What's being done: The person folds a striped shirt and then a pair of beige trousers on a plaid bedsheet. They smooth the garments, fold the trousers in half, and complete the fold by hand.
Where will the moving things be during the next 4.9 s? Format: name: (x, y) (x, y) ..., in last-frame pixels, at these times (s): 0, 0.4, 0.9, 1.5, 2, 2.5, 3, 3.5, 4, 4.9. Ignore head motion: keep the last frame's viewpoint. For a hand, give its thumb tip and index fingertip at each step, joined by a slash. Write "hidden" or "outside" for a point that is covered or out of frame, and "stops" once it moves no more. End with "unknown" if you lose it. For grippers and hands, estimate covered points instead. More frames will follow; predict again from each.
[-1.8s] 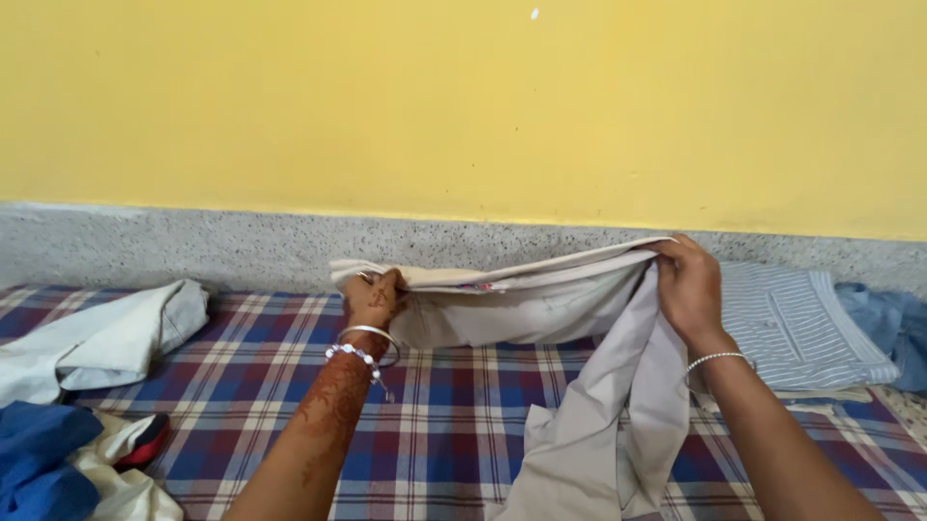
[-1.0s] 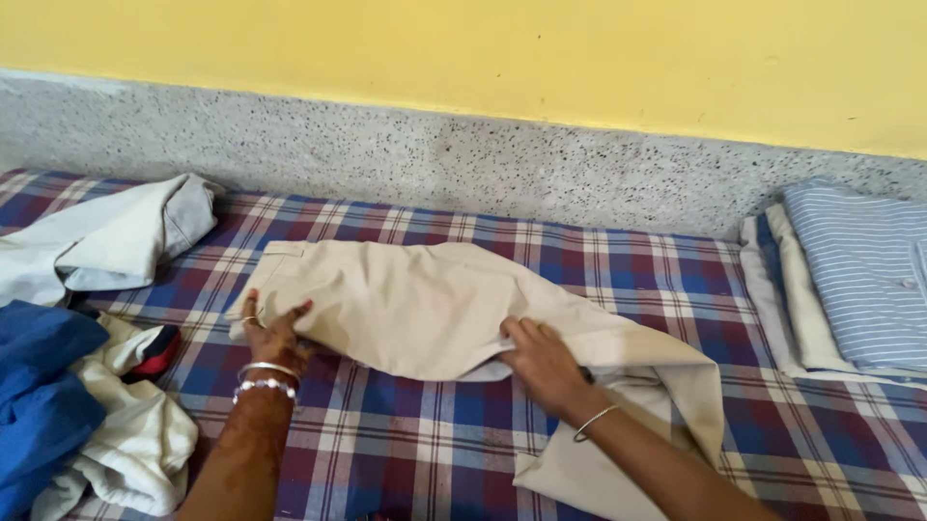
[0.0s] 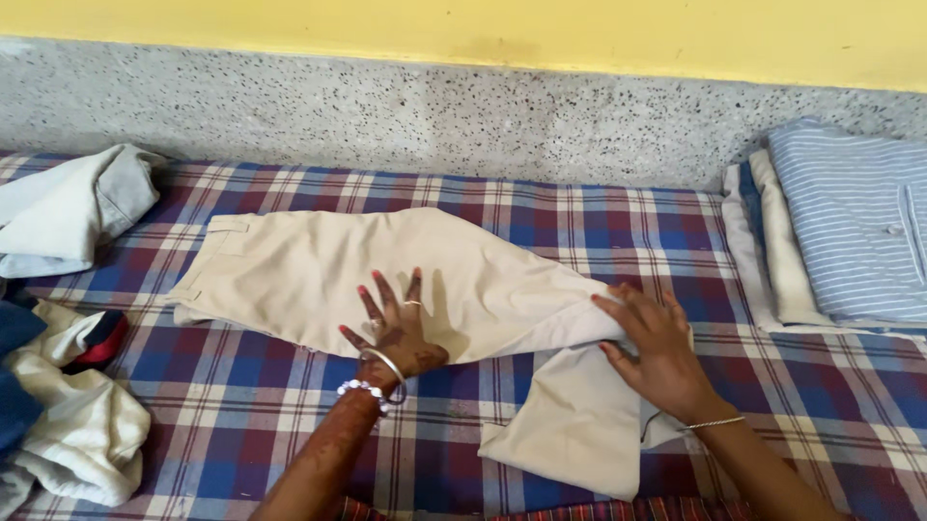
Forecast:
beige trousers: (456, 289) (455, 277) (454, 273) (450, 283) (454, 279) (458, 280) (458, 277) (463, 274) (458, 279) (436, 294)
left hand: (444, 360)/(417, 268) (447, 314)/(431, 302) (420, 305)/(419, 296) (424, 316)/(421, 311) (424, 327)/(425, 308) (459, 351)/(468, 336) (454, 329)/(451, 318) (398, 248)/(389, 255) (345, 244)/(339, 243) (346, 304)/(356, 266)
right hand: (600, 349)/(595, 296) (646, 345)/(652, 298) (661, 357)/(667, 348) (715, 202)/(741, 205) (650, 352)/(660, 334) (659, 339)/(649, 327) (627, 351)/(643, 332) (626, 337)/(638, 325) (641, 338)/(641, 312) (603, 386)/(604, 322)

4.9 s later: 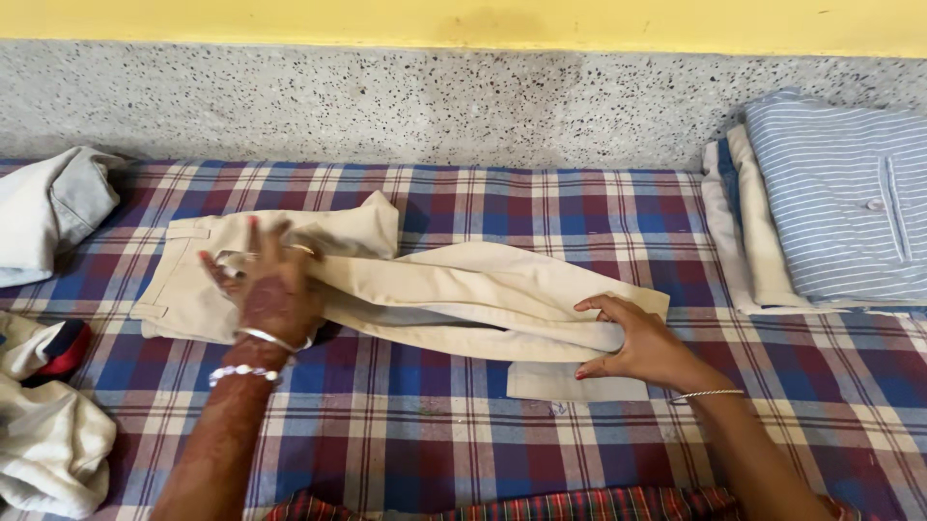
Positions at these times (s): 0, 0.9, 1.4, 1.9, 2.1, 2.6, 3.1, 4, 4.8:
beige trousers: (398, 289) (397, 298) (393, 304) (397, 291) (396, 292) (392, 294) (394, 274) (395, 169) (403, 253)
left hand: (305, 304)/(314, 264) (307, 305)/(322, 266) (364, 354)/(345, 302) (420, 382)/(426, 328) (380, 366)/(406, 328) (312, 338)/(318, 295) (268, 281)/(264, 252) (292, 232)/(289, 168) (307, 298)/(301, 290)
right hand: (575, 378)/(577, 310) (625, 304)/(632, 297) (603, 386)/(607, 364) (605, 357)/(605, 342) (639, 308)/(638, 296) (661, 318)/(646, 287) (771, 227)/(772, 186) (722, 194)/(716, 175) (687, 307)/(664, 294)

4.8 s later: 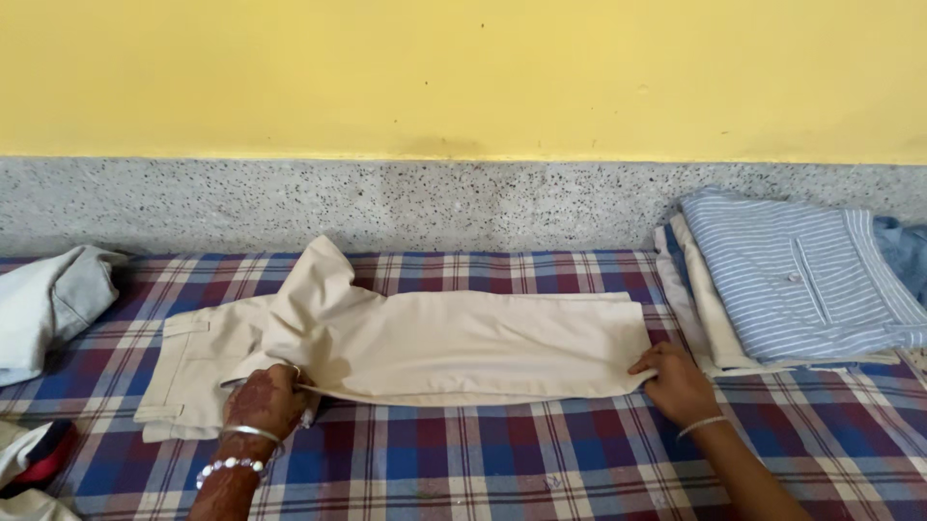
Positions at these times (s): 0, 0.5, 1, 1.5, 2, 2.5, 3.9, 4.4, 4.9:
left hand: (307, 392)/(301, 384) (399, 389)/(394, 368) (418, 400)/(422, 361) (417, 402)/(416, 392) (425, 400)/(414, 378) (427, 404)/(432, 373) (422, 405)/(430, 374) (413, 401)/(418, 374) (403, 414)/(406, 364)
right hand: (657, 383)/(635, 371) (660, 350)/(650, 340) (629, 340)/(641, 334) (634, 337)/(648, 324) (620, 349)/(621, 301) (641, 333)/(637, 311) (640, 318)/(647, 339) (642, 338)/(640, 334) (641, 320)/(648, 290)

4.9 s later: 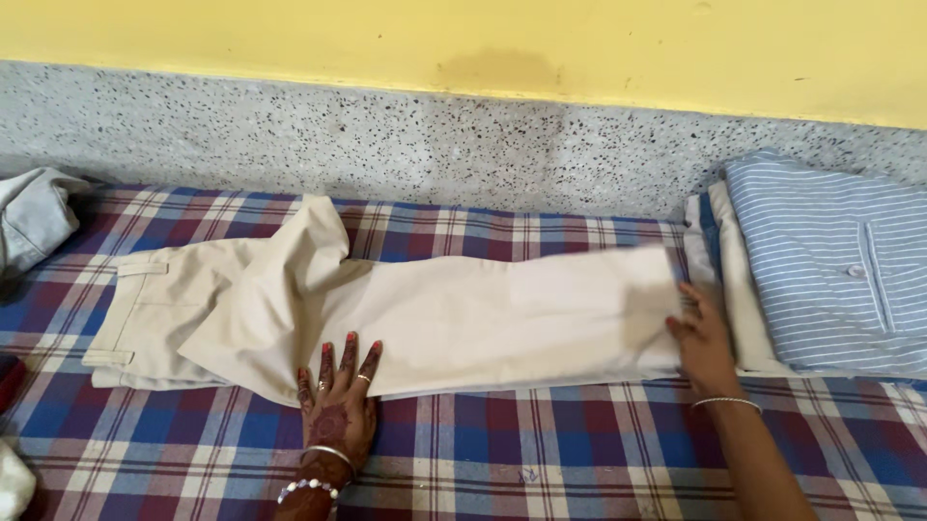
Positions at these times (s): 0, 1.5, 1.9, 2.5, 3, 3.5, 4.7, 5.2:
beige trousers: (380, 318) (372, 342) (377, 336) (388, 327) (388, 335) (365, 329) (393, 332) (393, 333)
left hand: (369, 398)/(377, 341) (634, 344)/(610, 302) (638, 358)/(622, 313) (648, 391)/(631, 346) (603, 378)/(609, 347) (454, 329)/(453, 292) (595, 361)/(590, 320) (501, 343)/(490, 303)
right hand: (665, 314)/(678, 278) (651, 340)/(657, 330) (653, 349)/(660, 336) (651, 357)/(679, 337) (607, 344)/(609, 310) (594, 347)/(608, 303) (596, 347)/(609, 300) (607, 347)/(647, 296)

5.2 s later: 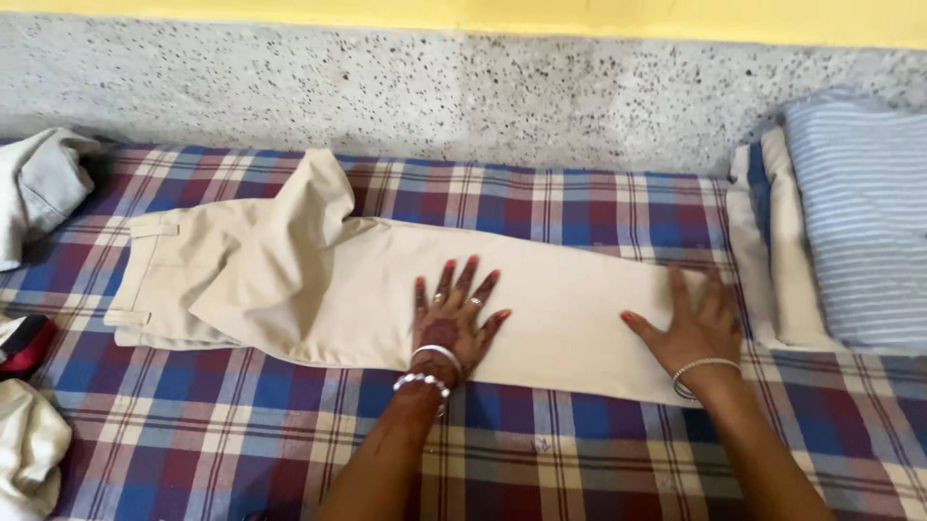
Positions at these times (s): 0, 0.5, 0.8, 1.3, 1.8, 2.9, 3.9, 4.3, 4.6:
beige trousers: (391, 297) (385, 296) (381, 276) (363, 297) (362, 297) (369, 292) (361, 268) (351, 277) (358, 281)
left hand: (504, 310)/(494, 267) (396, 314)/(368, 271) (436, 300)/(397, 275) (590, 310)/(558, 278) (551, 283)/(583, 297) (642, 280)/(644, 243) (469, 265)/(455, 253) (423, 281)/(409, 246) (474, 290)/(468, 247)
right hand: (622, 317)/(671, 262) (644, 311)/(669, 293) (649, 294)/(665, 254) (616, 306)/(625, 241) (579, 330)/(590, 314) (677, 262)/(639, 279) (710, 246)/(649, 257) (676, 258)/(630, 265) (609, 289)/(614, 271)

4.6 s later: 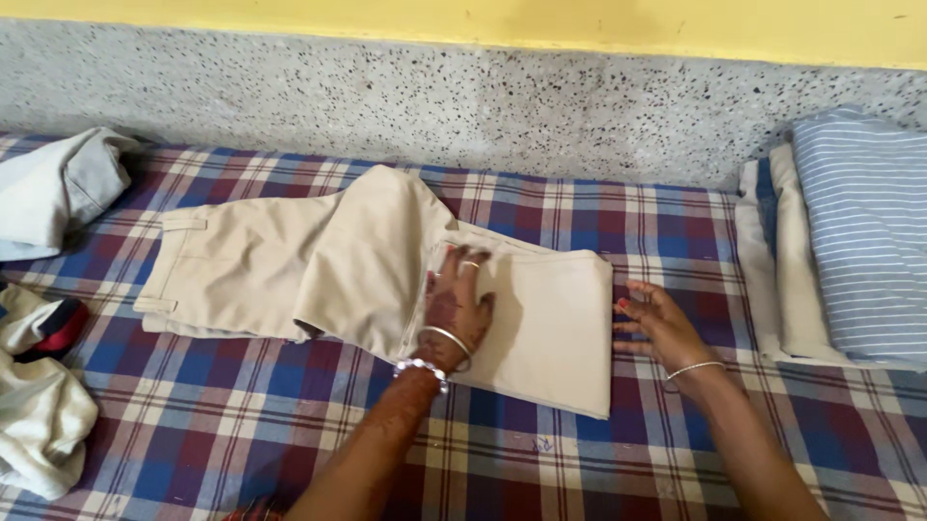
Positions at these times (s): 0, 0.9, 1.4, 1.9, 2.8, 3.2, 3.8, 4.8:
beige trousers: (380, 282) (370, 283) (372, 277) (372, 278) (373, 282) (381, 288) (448, 288) (427, 292)
left hand: (491, 295)/(486, 253) (556, 334)/(542, 278) (584, 371)/(577, 335) (651, 408)/(664, 387) (563, 363)/(549, 301) (567, 353)/(552, 298) (561, 294)/(544, 251) (242, 321)/(188, 296)
right hand: (623, 298)/(629, 281) (570, 318)/(589, 263) (605, 298)/(601, 265) (644, 279)/(632, 259) (615, 312)/(622, 314) (588, 322)/(601, 303) (709, 305)/(730, 267) (615, 314)/(626, 273)

